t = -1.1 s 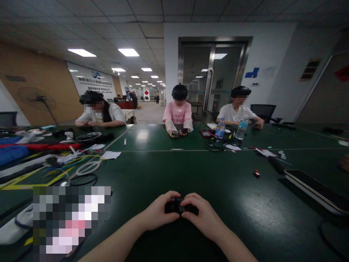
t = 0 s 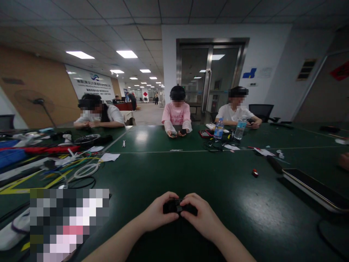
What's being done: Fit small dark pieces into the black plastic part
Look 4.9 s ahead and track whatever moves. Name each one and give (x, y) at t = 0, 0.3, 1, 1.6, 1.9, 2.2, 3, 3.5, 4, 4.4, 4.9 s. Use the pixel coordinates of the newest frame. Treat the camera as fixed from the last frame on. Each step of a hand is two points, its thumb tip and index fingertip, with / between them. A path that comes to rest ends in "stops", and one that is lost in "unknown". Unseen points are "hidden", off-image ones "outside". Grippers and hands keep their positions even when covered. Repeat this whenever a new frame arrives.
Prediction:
left hand: (177, 218)/(180, 200) (178, 214)/(180, 200) (176, 217)/(180, 198) (176, 214)/(178, 198) (175, 214)/(178, 196) (175, 212)/(177, 196) (175, 209)/(176, 197) (176, 210)/(177, 196) stops
right hand: (183, 213)/(180, 207) (184, 214)/(180, 207) (185, 211)/(179, 204) (186, 210)/(180, 202) (186, 210)/(181, 202) (186, 210)/(181, 200) (185, 209)/(180, 199) (185, 209)/(180, 199) (185, 210)/(179, 201) (186, 211)/(180, 198) (185, 211)/(179, 201)

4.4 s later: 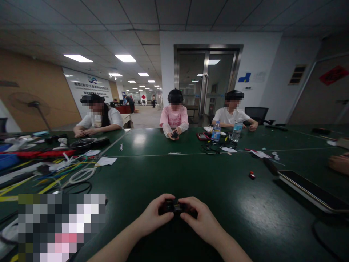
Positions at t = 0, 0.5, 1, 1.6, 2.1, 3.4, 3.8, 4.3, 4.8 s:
left hand: (172, 216)/(175, 199) (171, 217)/(175, 199) (171, 217)/(176, 202) (172, 217)/(179, 207) (172, 217)/(177, 208) stops

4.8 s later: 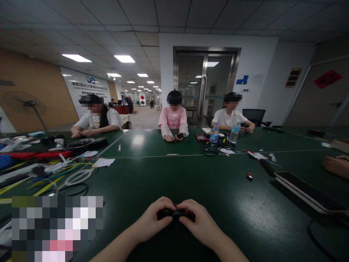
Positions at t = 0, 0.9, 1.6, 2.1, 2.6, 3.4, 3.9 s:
left hand: (170, 219)/(176, 211) (171, 219)/(177, 211) (172, 224)/(177, 210) stops
right hand: (181, 219)/(175, 209) (181, 220)/(175, 207) (181, 221)/(175, 213) (180, 222)/(176, 213) (181, 222)/(175, 214) (180, 225)/(175, 217) (181, 225)/(175, 214)

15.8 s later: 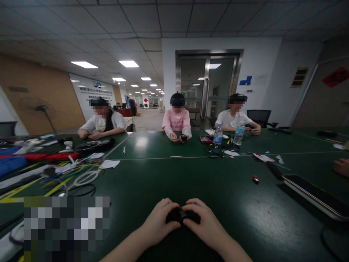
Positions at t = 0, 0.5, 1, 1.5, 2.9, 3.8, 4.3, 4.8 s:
left hand: (176, 226)/(181, 209) (176, 226)/(181, 210) (174, 226)/(177, 213) (175, 224)/(177, 223) (174, 225)/(179, 211) (174, 225)/(179, 209) stops

